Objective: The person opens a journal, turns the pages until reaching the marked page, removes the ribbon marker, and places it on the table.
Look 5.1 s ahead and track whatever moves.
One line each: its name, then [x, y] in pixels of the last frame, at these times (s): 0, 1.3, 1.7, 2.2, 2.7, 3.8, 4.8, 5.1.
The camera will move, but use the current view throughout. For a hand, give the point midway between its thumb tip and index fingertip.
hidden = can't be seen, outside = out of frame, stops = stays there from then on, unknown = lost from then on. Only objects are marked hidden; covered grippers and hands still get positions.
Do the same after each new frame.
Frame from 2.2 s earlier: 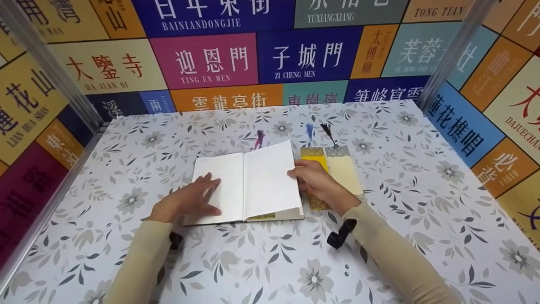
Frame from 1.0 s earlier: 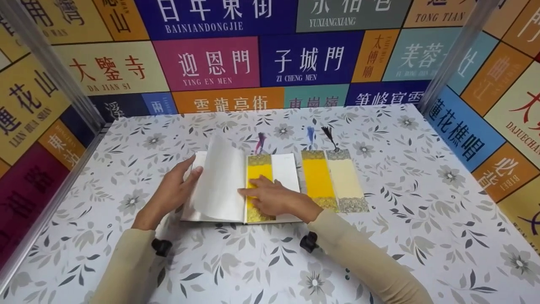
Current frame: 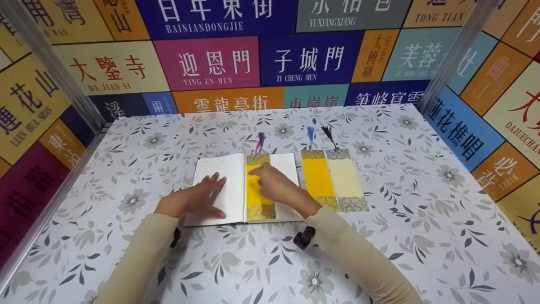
yellow bookmark with purple tassel: [259, 188] [260, 185] [272, 168] [308, 124] [358, 130] [376, 176] [371, 175] [372, 172]
right hand: [258, 176] [271, 176] [280, 155] [321, 117] [372, 123] [386, 169] [373, 166] [347, 164]

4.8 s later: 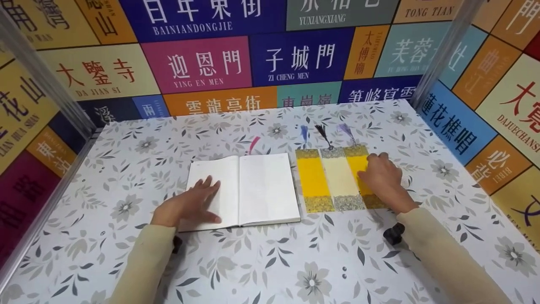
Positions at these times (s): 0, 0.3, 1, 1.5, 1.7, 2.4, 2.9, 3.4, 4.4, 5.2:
right hand: [368, 164] [341, 163] [288, 186] [275, 205] [275, 205] [285, 186] [298, 160] [287, 170] [241, 200] [242, 215]

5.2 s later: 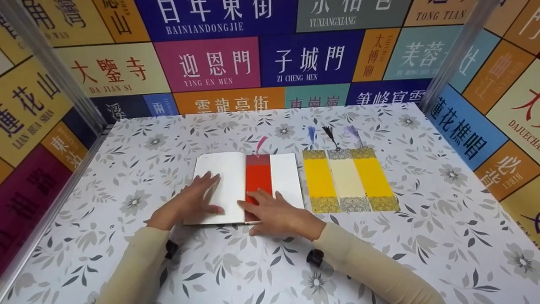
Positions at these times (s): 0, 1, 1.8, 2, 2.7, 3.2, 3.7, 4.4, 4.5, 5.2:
red bookmark with pink tassel: [258, 183] [259, 187] [263, 187] [264, 185] [286, 168] [331, 129] [376, 134] [396, 167] stops
right hand: [248, 213] [268, 181] [274, 183] [275, 184] [293, 159] [340, 128] [389, 132] [411, 164] [413, 168] [384, 172]

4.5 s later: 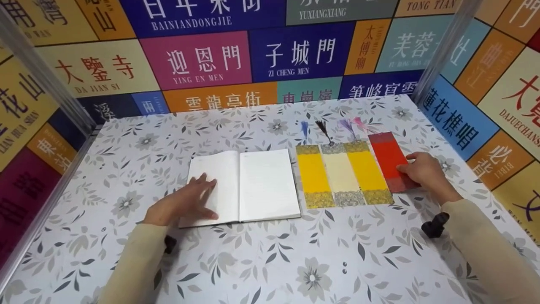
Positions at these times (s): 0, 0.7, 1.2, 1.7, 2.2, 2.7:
black-covered journal: [240, 187] [239, 185] [239, 185] [242, 185] [252, 185] [266, 180]
left hand: [222, 193] [190, 173] [192, 168] [199, 151] [234, 160] [259, 175]
right hand: [407, 160] [377, 165] [315, 174] [294, 177] [299, 164] [298, 165]

